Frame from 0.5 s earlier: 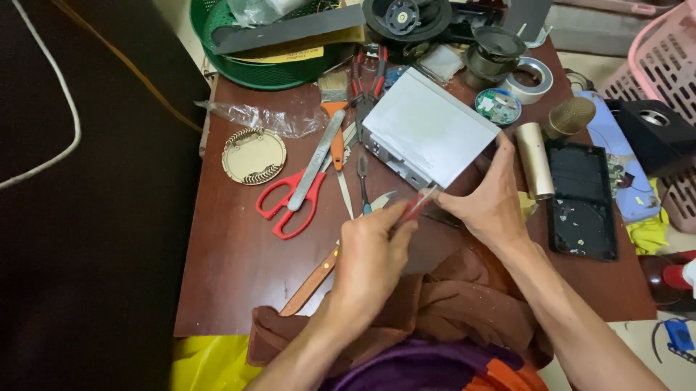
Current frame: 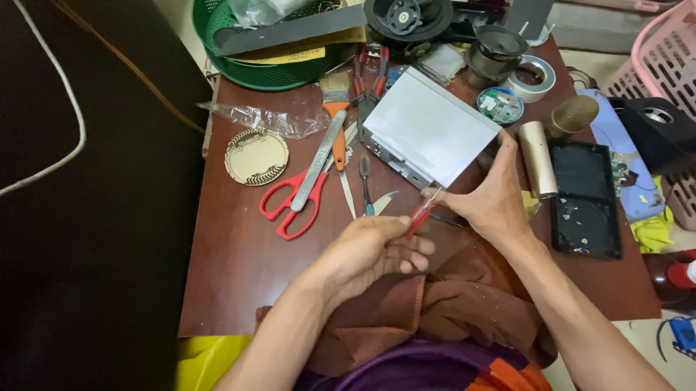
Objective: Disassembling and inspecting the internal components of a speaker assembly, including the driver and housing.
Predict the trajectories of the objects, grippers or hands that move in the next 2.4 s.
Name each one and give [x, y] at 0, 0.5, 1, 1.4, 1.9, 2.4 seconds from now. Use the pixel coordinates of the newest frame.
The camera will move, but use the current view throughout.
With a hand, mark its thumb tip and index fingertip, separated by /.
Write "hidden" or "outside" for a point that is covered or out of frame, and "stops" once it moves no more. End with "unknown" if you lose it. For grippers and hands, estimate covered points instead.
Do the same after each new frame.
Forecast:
red-handled screwdriver: [420, 214] [418, 209] [423, 204] [426, 198] [421, 200] [418, 206]
left hand: [407, 221]/[424, 235] [423, 222]/[415, 208] [422, 221]/[420, 208] [426, 209]/[427, 205] [411, 217]/[411, 196] [404, 210]/[421, 231]

